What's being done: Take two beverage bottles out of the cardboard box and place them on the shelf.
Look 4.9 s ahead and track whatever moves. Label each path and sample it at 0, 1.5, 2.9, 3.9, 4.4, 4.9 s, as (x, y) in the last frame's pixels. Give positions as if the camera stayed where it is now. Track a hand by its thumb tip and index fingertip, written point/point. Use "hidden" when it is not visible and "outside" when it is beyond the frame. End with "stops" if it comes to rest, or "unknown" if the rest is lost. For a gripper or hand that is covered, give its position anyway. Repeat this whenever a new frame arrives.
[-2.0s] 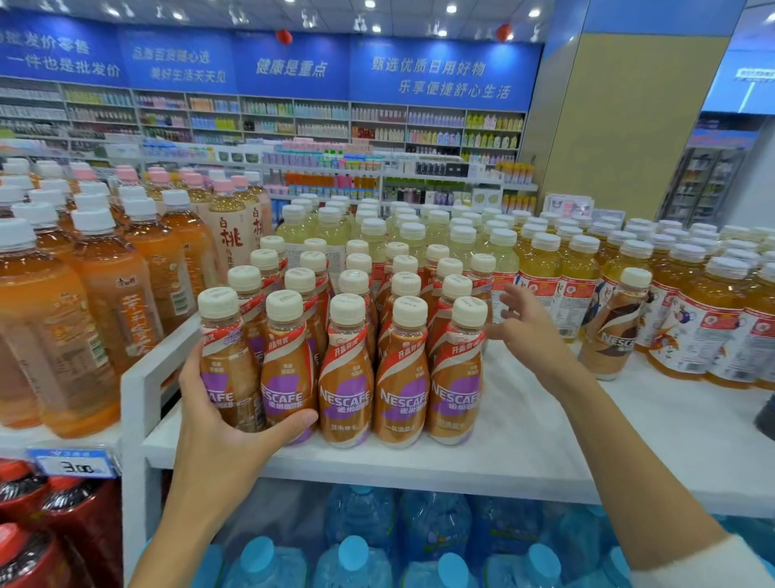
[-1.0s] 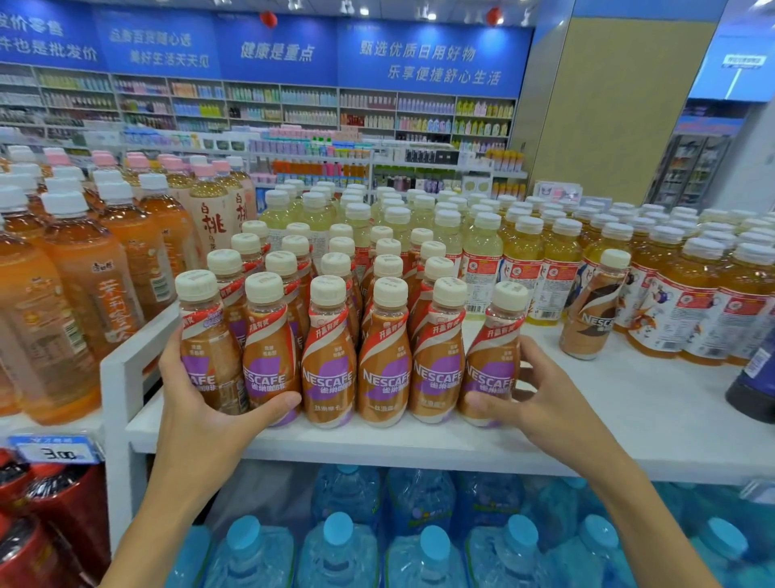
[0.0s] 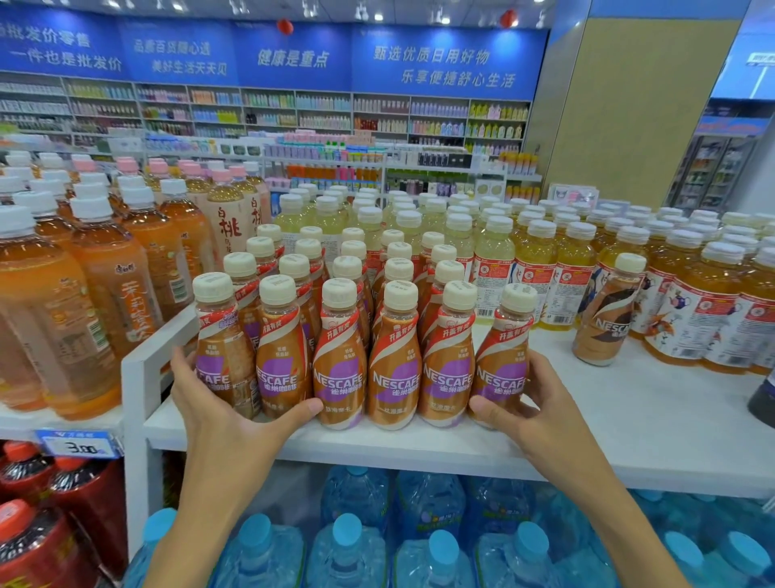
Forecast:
left hand: (326, 408)/(203, 334) (309, 430)/(220, 380) outside unknown
right hand: (470, 401)/(499, 344) (511, 446)/(522, 398) outside unknown

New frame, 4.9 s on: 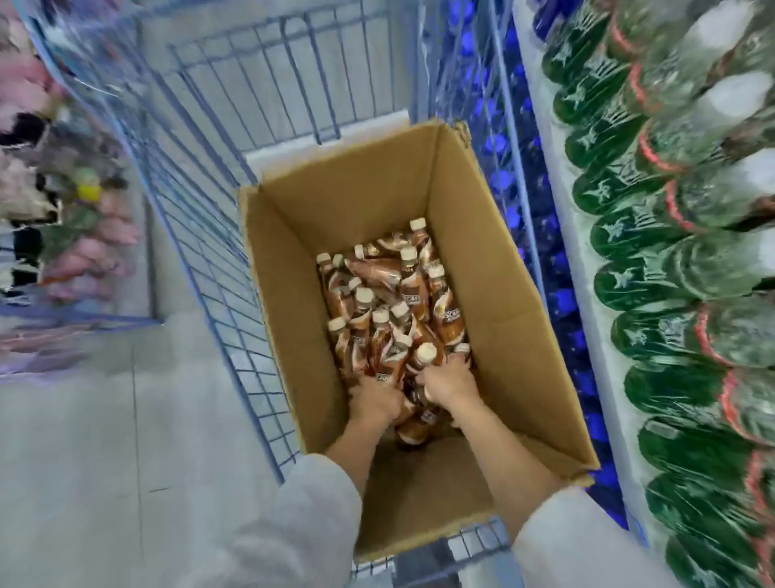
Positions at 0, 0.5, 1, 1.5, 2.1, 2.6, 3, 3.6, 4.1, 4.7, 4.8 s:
brown Nescafe bottle: (391, 363) (389, 364) (410, 437) hidden hidden hidden hidden hidden hidden hidden hidden
brown Nescafe bottle: (421, 367) (433, 362) (554, 520) hidden hidden hidden hidden hidden hidden hidden hidden
left hand: (398, 385)/(366, 380) (420, 385)/(388, 387) (426, 477)/(417, 432) unknown
right hand: (419, 373)/(446, 359) (422, 354)/(435, 341) (624, 440)/(578, 406) unknown

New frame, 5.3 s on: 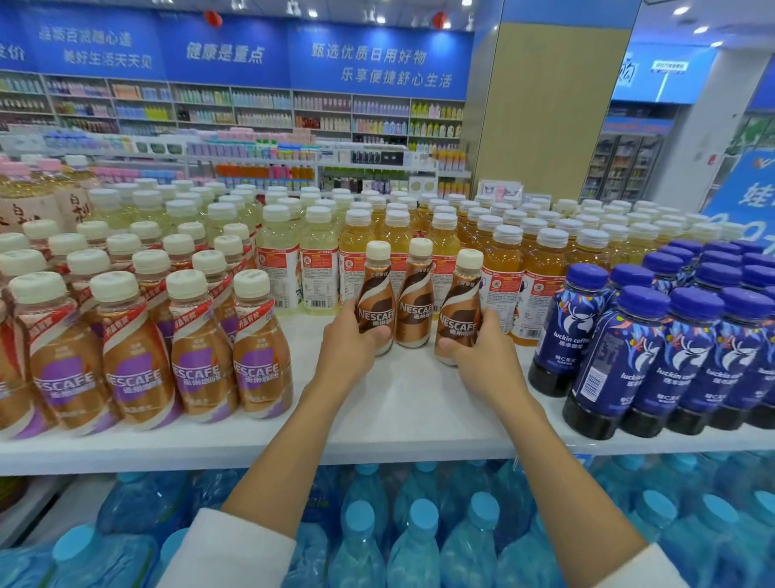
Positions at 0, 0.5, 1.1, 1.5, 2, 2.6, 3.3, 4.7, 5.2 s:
brown Nescafe bottle: (375, 299) (376, 293) (377, 292) (369, 291) (366, 296) (350, 290) (364, 289) (361, 299) (361, 299)
brown Nescafe bottle: (460, 308) (456, 297) (453, 295) (447, 296) (445, 299) (427, 296) (440, 293) (444, 303) (444, 303)
left hand: (389, 328)/(373, 300) (389, 319)/(372, 294) (389, 319)/(372, 292) (380, 316)/(365, 288) (382, 322)/(362, 294) (368, 317)/(346, 293) (382, 315)/(358, 295) (382, 395)/(357, 369) outside
right hand: (441, 340)/(465, 310) (440, 328)/(462, 295) (438, 324)/(459, 293) (432, 324)/(455, 295) (428, 329)/(451, 296) (409, 326)/(435, 295) (422, 323)/(446, 295) (456, 416)/(463, 389) outside

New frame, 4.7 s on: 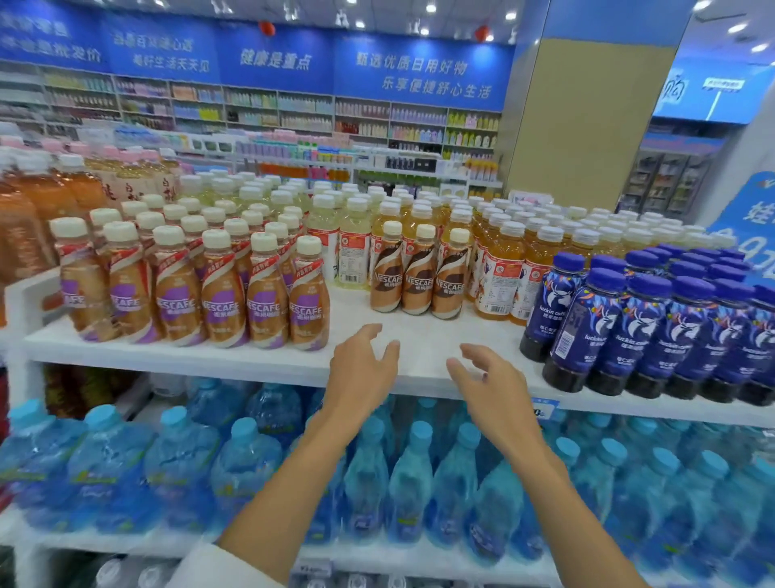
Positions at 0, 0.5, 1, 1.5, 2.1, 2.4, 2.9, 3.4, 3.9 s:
left hand: (397, 337)/(380, 321) outside unknown
right hand: (452, 356)/(460, 342) outside outside outside outside outside outside outside outside

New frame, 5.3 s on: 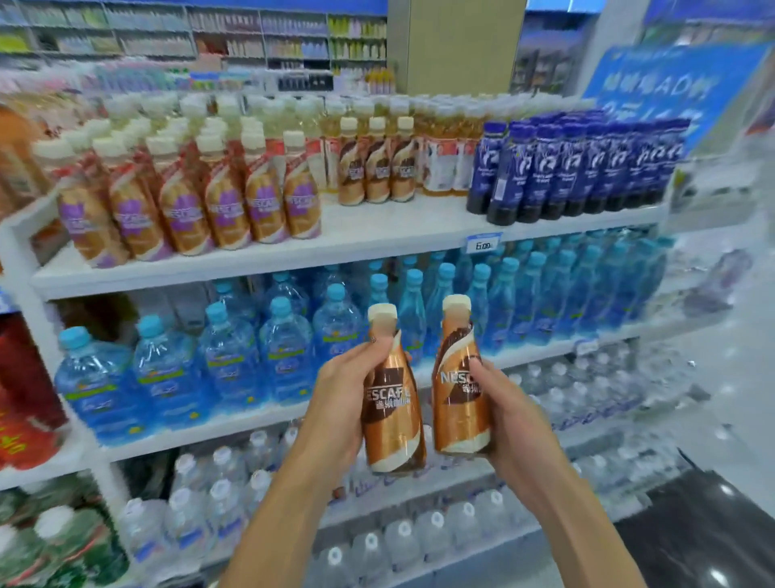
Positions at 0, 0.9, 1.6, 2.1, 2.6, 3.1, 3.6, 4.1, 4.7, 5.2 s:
brown Nescafe bottle: (391, 393) (397, 169) (393, 177) (368, 169) (326, 164) (322, 163) (322, 163) (322, 161) (325, 159) (319, 120)
brown Nescafe bottle: (460, 378) (428, 162) (425, 174) (436, 165) (437, 158) (434, 155) (433, 153) (434, 151) (385, 154) (361, 150)
left hand: (396, 339)/(406, 353) (397, 147)/(399, 141) (405, 202)/(384, 182) (375, 194)/(361, 178) (337, 190)/(310, 179) (330, 185)/(306, 173) (328, 186)/(306, 173) (329, 184)/(308, 175) (329, 192)/(309, 172) (347, 214)/(326, 190)
right hand: (468, 362)/(443, 356) (424, 151)/(419, 144) (413, 205)/(420, 176) (424, 195)/(434, 173) (428, 186)/(446, 160) (426, 182)/(442, 155) (425, 182)/(441, 156) (422, 182)/(441, 156) (369, 197)/(381, 169) (347, 200)/(355, 173)

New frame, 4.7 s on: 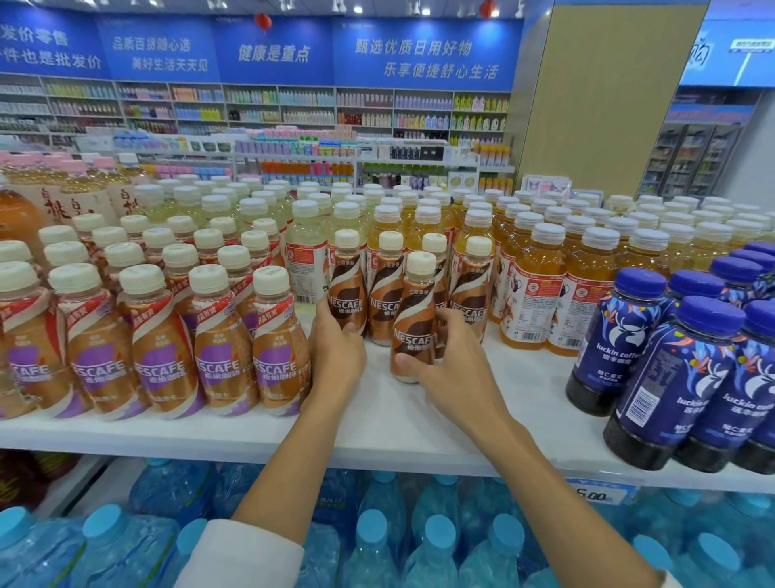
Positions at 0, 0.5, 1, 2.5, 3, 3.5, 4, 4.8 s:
purple-label Nescafe bottle: (281, 344) (281, 344) (281, 344) (281, 344) (276, 343) (283, 284) (295, 272) (301, 282)
brown Nescafe bottle: (346, 286) (340, 238) stops
brown Nescafe bottle: (414, 319) (368, 314) (335, 308) (284, 311) stops
left hand: (350, 326)/(331, 293) (353, 382)/(335, 334) (307, 440)/(315, 402) (281, 412)/(267, 388) (277, 410)/(266, 383) (277, 423)/(264, 391) (257, 438)/(248, 408) (241, 517)/(235, 486)
right hand: (397, 355)/(427, 311) (361, 356)/(386, 313) (332, 344)/(358, 313) (306, 341)/(326, 324) (251, 316)/(279, 303) (267, 233)/(291, 234) (278, 237)/(292, 225) (293, 255)/(298, 231)

